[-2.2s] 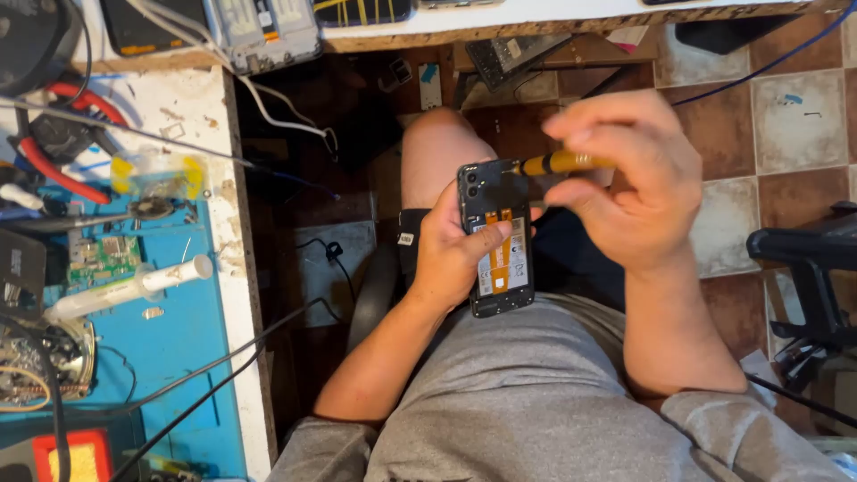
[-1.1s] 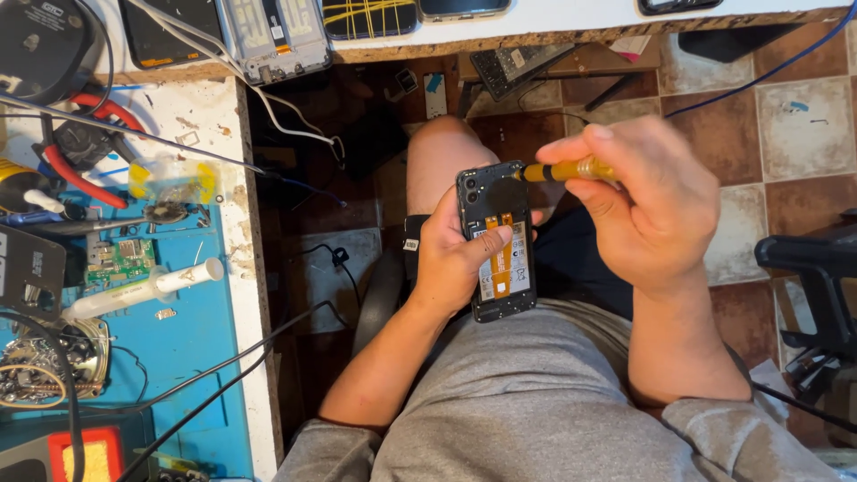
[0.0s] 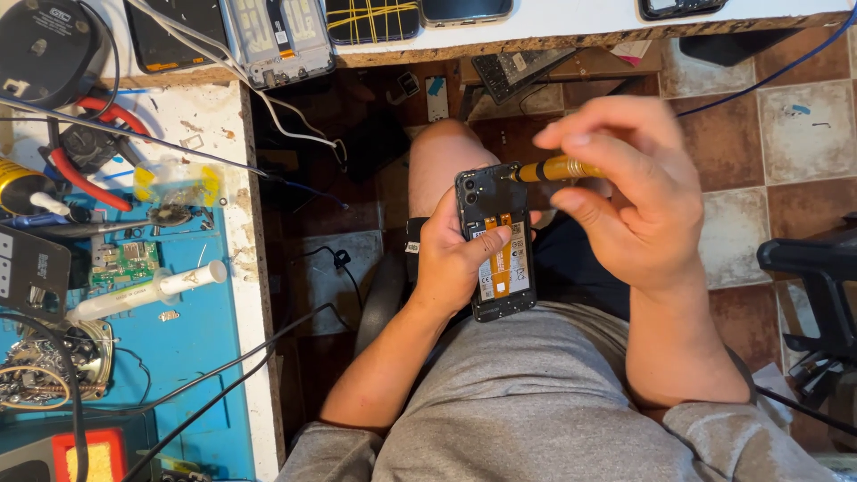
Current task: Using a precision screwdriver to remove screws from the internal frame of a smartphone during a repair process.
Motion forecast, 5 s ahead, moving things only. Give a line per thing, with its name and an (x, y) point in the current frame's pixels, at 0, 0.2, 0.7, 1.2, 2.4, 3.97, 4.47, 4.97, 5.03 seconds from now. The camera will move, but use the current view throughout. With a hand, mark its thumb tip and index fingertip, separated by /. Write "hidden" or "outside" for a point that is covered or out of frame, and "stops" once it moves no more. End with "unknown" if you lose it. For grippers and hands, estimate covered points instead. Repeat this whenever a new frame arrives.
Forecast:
gold precision screwdriver: (562, 167) (570, 170) (562, 182) (556, 167) (544, 180) hidden hidden (591, 44) (625, 106)
black motherboard cover plate: (490, 191) (489, 190) (488, 190) (486, 189) (482, 187) (486, 188) (466, 185) (483, 185) (486, 186)
left hand: (514, 229)/(503, 194) (512, 229)/(501, 188) (509, 231)/(486, 169) (506, 229)/(485, 167) (510, 232)/(424, 144) (518, 234)/(490, 162) (508, 229)/(489, 187) (492, 219)/(495, 194) (494, 220)/(499, 193)
right hand: (561, 191)/(568, 141) (590, 173)/(596, 120) (554, 196)/(574, 170) (563, 178)/(574, 139) (515, 176)/(516, 172) unknown

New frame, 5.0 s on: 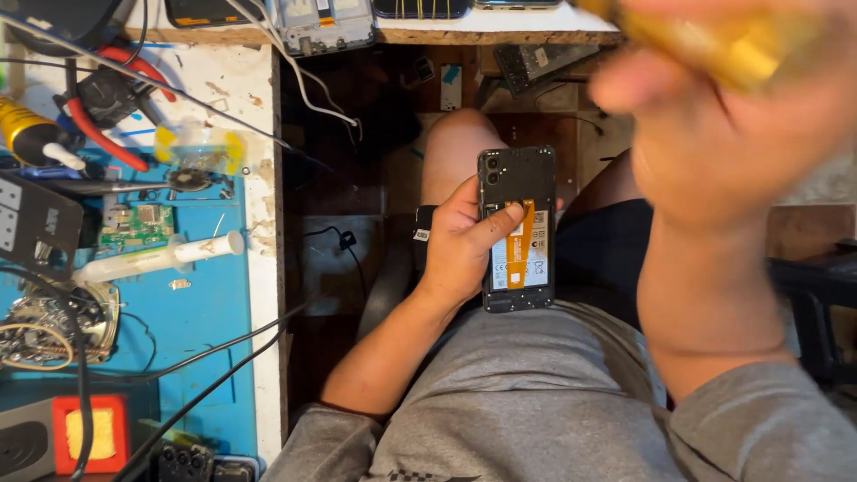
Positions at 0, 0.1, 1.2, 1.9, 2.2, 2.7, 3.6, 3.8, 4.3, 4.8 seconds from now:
opened black smartphone: (517, 230) (520, 230) (540, 243) (544, 251) (541, 251) (539, 245) (534, 242) stops
gold precision screwdriver: (683, 29) (707, 99) (615, 198) (605, 190) (591, 195) (595, 182) (592, 183) (587, 180) (596, 180) (595, 191)
black motherboard cover plate: (517, 174) (520, 176) (541, 189) (544, 196) (540, 198) (538, 194) (532, 189) (530, 186) stops
left hand: (523, 210)/(528, 185) (526, 211)/(531, 184) (547, 223)/(550, 190) (552, 229)/(555, 196) (550, 226)/(553, 196) (548, 222)/(548, 192) (543, 219)/(543, 189) stops
right hand: (642, 99)/(682, 32) (652, 110)/(714, 49) (609, 212)/(671, 160) (582, 182)/(619, 154) (578, 213)/(589, 169) (591, 179)/(605, 138) (597, 182)/(611, 142) (579, 193)/(593, 147) (618, 191)/(619, 141) (593, 200)/(607, 157)

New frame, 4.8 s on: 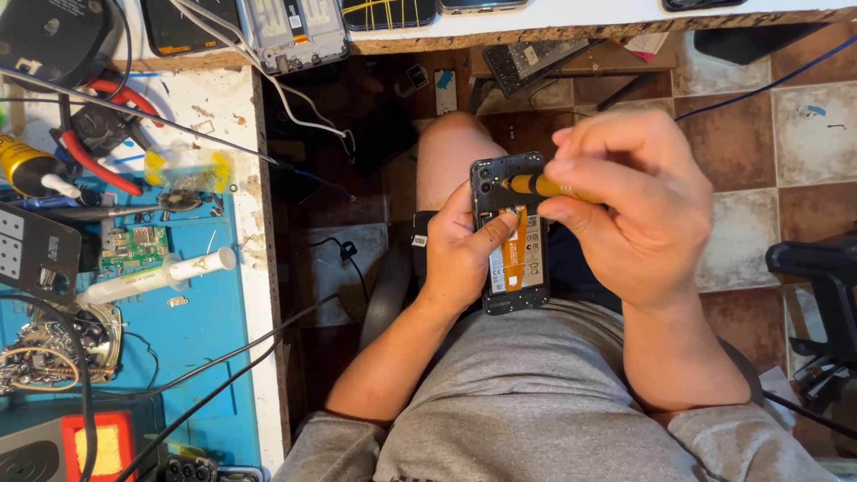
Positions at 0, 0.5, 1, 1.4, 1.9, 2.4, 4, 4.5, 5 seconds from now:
gold precision screwdriver: (550, 187) (555, 167) (557, 187) (582, 160) (607, 166) (559, 202) hidden (549, 210) (517, 234)
left hand: (515, 214)/(513, 186) (518, 216)/(517, 180) (516, 214)/(511, 183) (511, 216)/(454, 142) (501, 215)/(504, 206) (519, 227)/(514, 220) (509, 229)/(501, 188) (513, 230)/(488, 159) (511, 236)/(498, 161)
right hand: (550, 197)/(558, 153) (571, 181)/(568, 138) (552, 202)/(573, 162) (589, 164)/(645, 99) (621, 172)/(689, 92) (527, 207)/(531, 192) unknown

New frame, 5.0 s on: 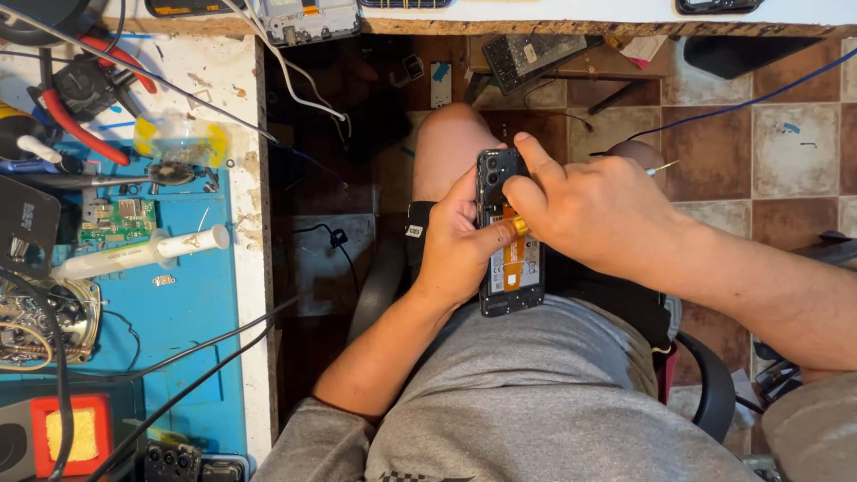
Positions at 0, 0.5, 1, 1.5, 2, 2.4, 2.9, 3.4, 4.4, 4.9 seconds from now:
opened black smartphone: (510, 233) (500, 227) (500, 230) (494, 220) (508, 226) (511, 227) (513, 228) (513, 230) stops
gold precision screwdriver: (522, 225) (546, 186) (556, 195) (565, 202) (573, 209) (559, 216) (556, 217) (548, 217) (578, 202) (561, 192)
black motherboard cover plate: (502, 171) (503, 145) hidden hidden hidden hidden hidden hidden hidden hidden
left hand: (516, 226)/(507, 150) (513, 219)/(493, 144) (531, 225)/(511, 154) (512, 218)/(489, 143) (520, 225)/(494, 156) (520, 226)/(498, 158) (523, 225)/(501, 159) stops
right hand: (555, 196)/(540, 197) (535, 140)/(515, 130) unknown

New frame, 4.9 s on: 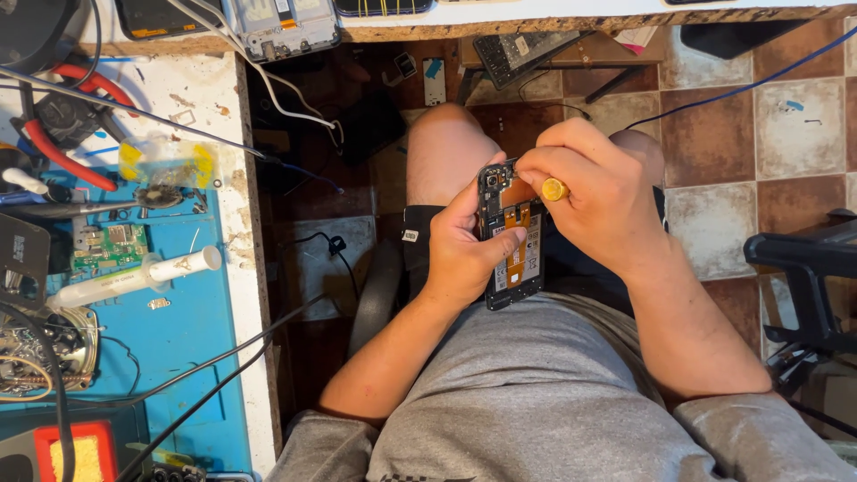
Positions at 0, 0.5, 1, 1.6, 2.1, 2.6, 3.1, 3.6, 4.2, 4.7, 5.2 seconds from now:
opened black smartphone: (510, 234) (508, 231) (483, 194) (521, 250) (487, 249) (487, 249) (485, 250) (493, 257) stops
gold precision screwdriver: (553, 189) (563, 183) (580, 233) (556, 142) (626, 139) (602, 147) (584, 155) (586, 163) (572, 173) (585, 161) (568, 170)
left hand: (524, 230)/(497, 159) (520, 227)/(495, 156) (490, 194)/(446, 152) (482, 209)/(519, 154) (487, 230)/(482, 138) (491, 226)/(491, 149) (492, 228)/(494, 151) (499, 235)/(504, 158) stops
right hand: (534, 153)/(526, 166) (539, 148)/(536, 159) (534, 252)/(532, 227) (512, 171)/(511, 151) (592, 166)/(600, 127) (618, 134)/(688, 89) (584, 164)/(637, 112) (557, 171)/(592, 137) (579, 189)/(585, 142) (586, 161)/(600, 118) (563, 180)/(577, 140)

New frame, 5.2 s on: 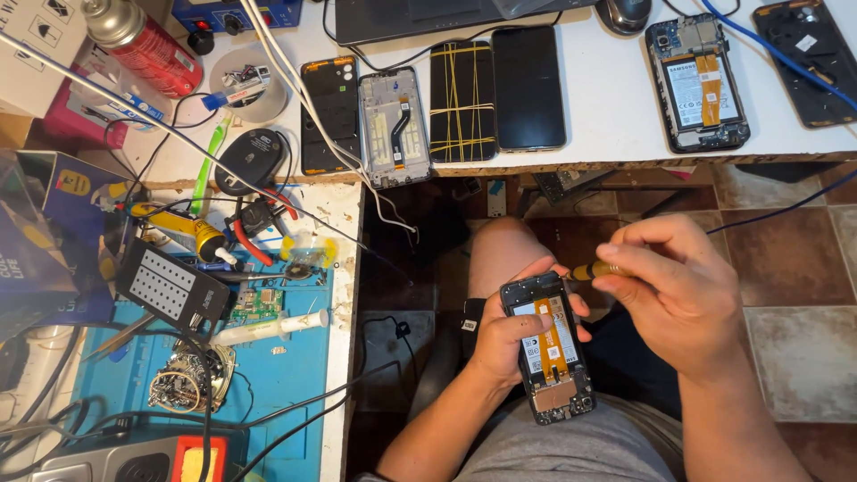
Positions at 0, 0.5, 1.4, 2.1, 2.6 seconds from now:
opened black smartphone: (548, 348) (548, 342) (543, 337) (542, 338) (551, 330)
gold precision screwdriver: (599, 269) (605, 264) (604, 260) (633, 247) (634, 255)
left hand: (550, 324)/(554, 259) (550, 319)/(552, 259) (546, 316)/(546, 255) (545, 314)/(543, 253) (550, 306)/(546, 273)
right hand: (596, 277)/(602, 247) (607, 266)/(605, 236) (611, 270)/(615, 238) (657, 252)/(689, 201) (661, 257)/(700, 198)

